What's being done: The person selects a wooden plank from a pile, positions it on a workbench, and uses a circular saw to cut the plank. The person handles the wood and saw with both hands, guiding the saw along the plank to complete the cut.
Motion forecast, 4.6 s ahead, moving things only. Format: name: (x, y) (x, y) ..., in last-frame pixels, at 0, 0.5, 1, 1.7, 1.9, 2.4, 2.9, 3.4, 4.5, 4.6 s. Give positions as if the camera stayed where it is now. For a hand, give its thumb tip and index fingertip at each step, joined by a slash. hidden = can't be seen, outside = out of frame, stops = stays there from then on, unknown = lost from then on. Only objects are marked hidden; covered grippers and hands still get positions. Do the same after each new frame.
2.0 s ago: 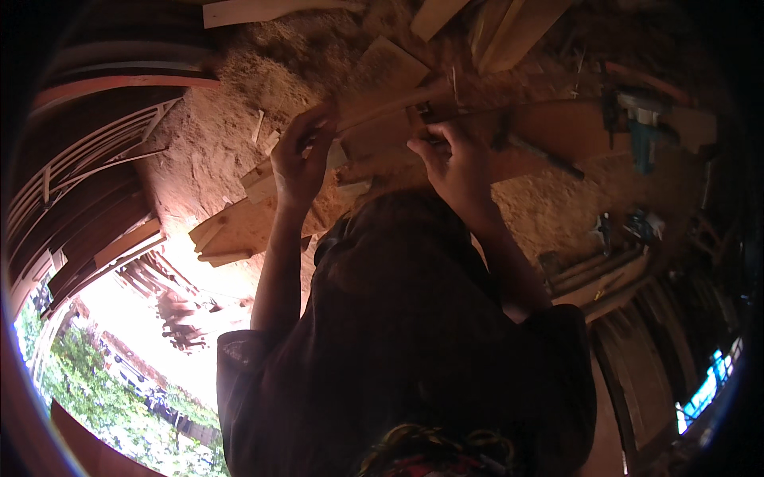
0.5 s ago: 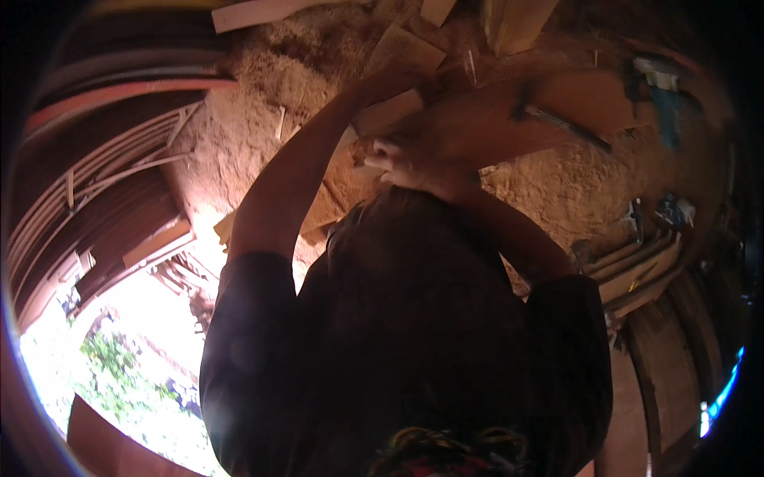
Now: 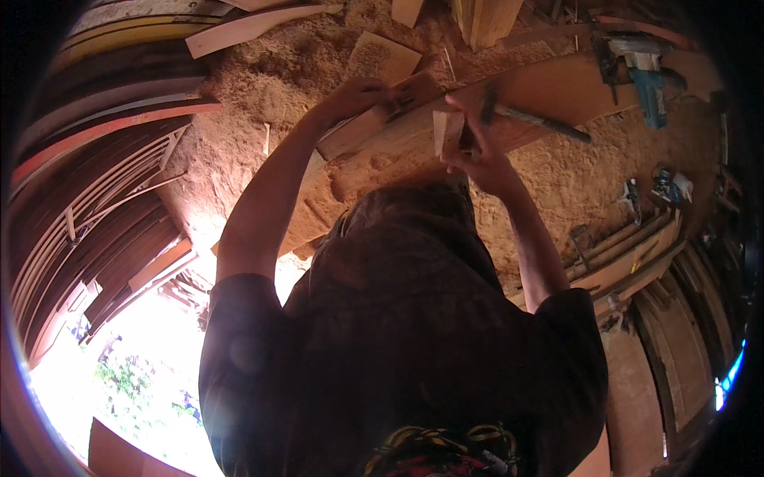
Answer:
small wooden block: (448, 132) (420, 80) (417, 97) (408, 106) (407, 100) (406, 98) hidden hidden (398, 106) (398, 106)
left hand: (391, 98)/(396, 97) (396, 98)/(398, 98) (400, 100)/(397, 100) (399, 98)/(390, 99) (398, 100)/(390, 101) (395, 99)/(390, 98) (332, 150)/(334, 132) (335, 149)/(335, 134) (340, 140)/(333, 124) (340, 140)/(333, 124)
right hand: (439, 152)/(443, 106) (432, 87)/(430, 64) (428, 104)/(416, 85) (413, 105)/(401, 89) (411, 99)/(406, 87) (404, 97)/(402, 86) (376, 143)/(355, 105) (377, 145)/(358, 114) (529, 124)/(537, 111) (525, 126)/(534, 116)

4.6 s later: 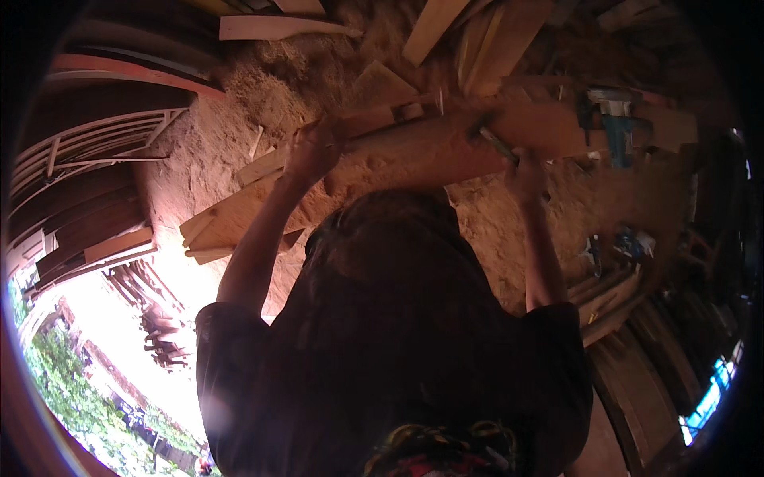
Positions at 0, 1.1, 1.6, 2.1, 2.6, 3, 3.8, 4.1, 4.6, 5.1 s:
green-handled hammer: (504, 148) (439, 155) (433, 146) (427, 132) (425, 134) (419, 134) (435, 134) (425, 137) (371, 140) (410, 112)
left hand: (342, 135)/(339, 119) (347, 133)/(336, 108) (347, 134)/(338, 111) (345, 136)/(339, 116) (343, 137)/(337, 115) (343, 138)/(338, 118) (338, 128)/(336, 120) (298, 141)/(292, 135) (308, 145)/(299, 129) (348, 146)/(337, 122)
right hand: (504, 157)/(513, 149) (444, 178)/(443, 182) (436, 170)/(437, 175) (433, 157)/(438, 159) (429, 160)/(437, 163) (425, 160)/(433, 161) (440, 158)/(446, 164) (433, 169)/(440, 171) (397, 162)/(414, 163) (429, 146)/(435, 158)

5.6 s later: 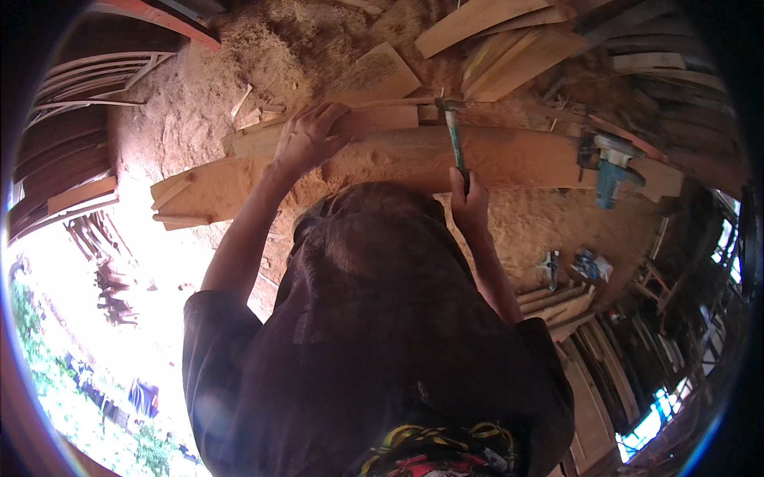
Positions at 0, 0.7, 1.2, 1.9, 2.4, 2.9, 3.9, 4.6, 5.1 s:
green-handled hammer: (456, 143) (443, 157) (486, 173) (490, 166) (486, 172) (483, 189) stops
teal circular saw: (611, 167) (611, 167) (611, 167) (611, 167) (611, 167) (611, 167) (565, 142) (590, 165) (439, 199)
left hand: (349, 135)/(346, 106) (350, 129)/(345, 103) (344, 139)/(327, 95) (355, 158)/(303, 123) (379, 156)/(338, 129) (384, 209)/(375, 203) (443, 209)/(440, 203) (417, 208)/(410, 201) (381, 261)/(379, 254)
right hand: (452, 170)/(456, 180) (436, 169)/(443, 173) (468, 183)/(474, 185) (459, 176)/(463, 157) (467, 176)/(467, 154) (522, 160)/(525, 146) (574, 150)/(571, 139) (589, 139)/(590, 127) (442, 136)/(432, 113)

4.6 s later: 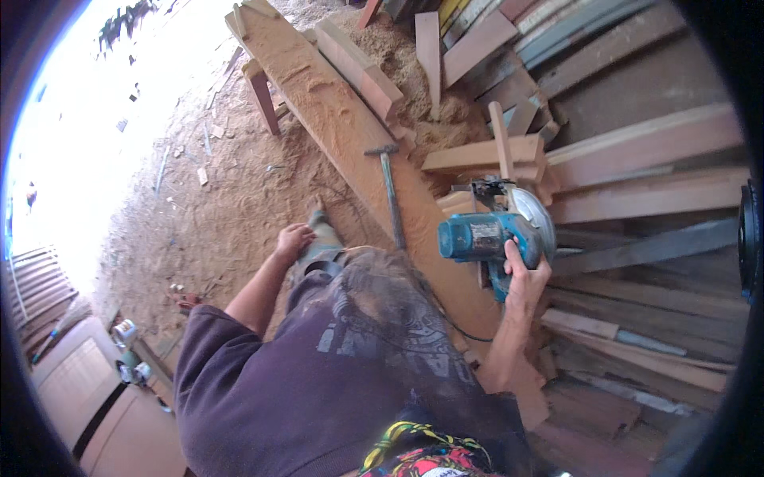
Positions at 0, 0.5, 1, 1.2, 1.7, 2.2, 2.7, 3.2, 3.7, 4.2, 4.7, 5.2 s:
teal circular saw: (501, 235) (400, 75) (377, 52) (393, 52) (430, 59) (421, 59) (403, 66) (398, 69) (392, 61) (374, 76) (384, 77) (377, 78)
left hand: (309, 229)/(310, 223) (241, 229)/(245, 227) (253, 151)/(254, 147) (322, 72)/(320, 55) (385, 54)/(379, 66) (382, 67)/(375, 68) (389, 73)/(383, 73) (391, 71)/(386, 55) (416, 123)/(428, 110) (389, 118)/(395, 116) (389, 109)/(386, 103) (382, 105)/(383, 101)
right hand: (509, 241)/(516, 238) (426, 94)/(433, 86) (378, 83)/(388, 75) (368, 82)/(384, 77) (427, 105)/(430, 84) (421, 70)/(418, 61) (362, 36)/(365, 41) (358, 33)/(361, 39) (351, 29)/(357, 35) (362, 28)/(366, 30) (413, 117)/(403, 116) (403, 117)/(402, 112)

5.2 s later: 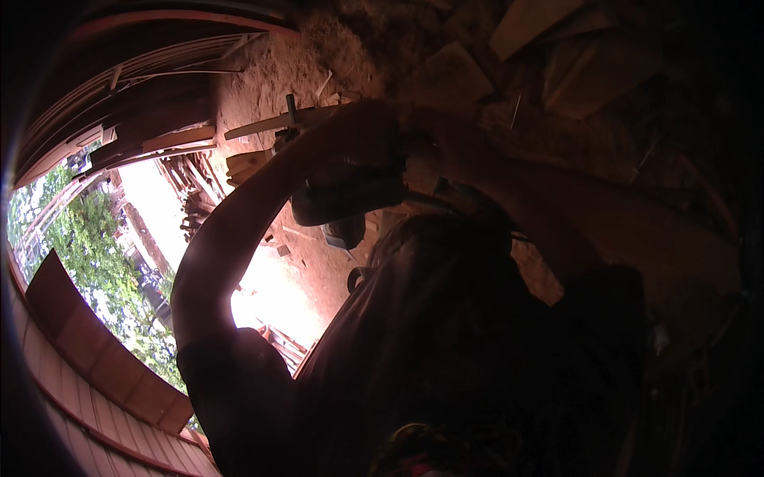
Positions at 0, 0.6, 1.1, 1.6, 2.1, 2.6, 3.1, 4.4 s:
teal circular saw: (346, 179) (345, 194) (356, 198) (360, 198) (343, 196) (331, 164) (340, 159) (355, 166)
left hand: (382, 154)/(380, 140) (377, 158)/(389, 149) (370, 171)/(377, 160) (359, 183)/(371, 150) (387, 172)/(397, 156) (410, 148)/(419, 136) (440, 150)/(445, 141) (340, 203)/(371, 188)
right hand: (406, 138)/(402, 129) (386, 181)/(388, 164) (371, 203)/(383, 154) (368, 202)/(380, 147) (393, 195)/(399, 166) (352, 228)/(337, 196) (358, 223)/(355, 200) (356, 204)/(358, 186)

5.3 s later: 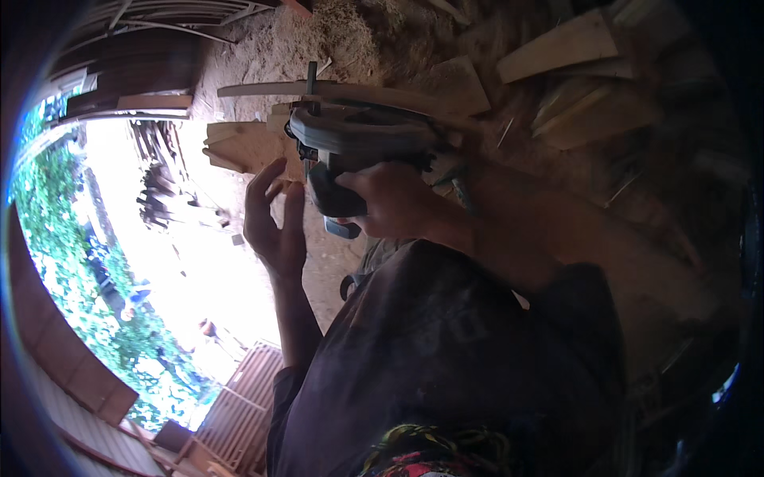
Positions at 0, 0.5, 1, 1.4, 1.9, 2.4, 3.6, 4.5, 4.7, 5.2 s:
teal circular saw: (356, 153) (349, 163) (345, 176) (373, 180) (386, 173) (367, 184) (376, 140) (359, 154) (356, 152) (349, 151)
left hand: (297, 186)/(276, 162) (412, 164)/(411, 139) (399, 155)/(399, 137) (377, 163)/(399, 141) (360, 176)/(375, 138) (338, 178)/(360, 140) (401, 185)/(417, 160) (336, 219)/(368, 185) (340, 219)/(368, 183) (317, 221)/(338, 190)
right hand: (347, 219)/(341, 187) (321, 210)/(316, 192) (314, 196)/(322, 192) (378, 225)/(366, 200) (442, 262)/(408, 205) (410, 250)/(391, 199) (393, 234)/(392, 196) (402, 183)/(416, 116) (394, 177)/(407, 115) (394, 181)/(406, 119)

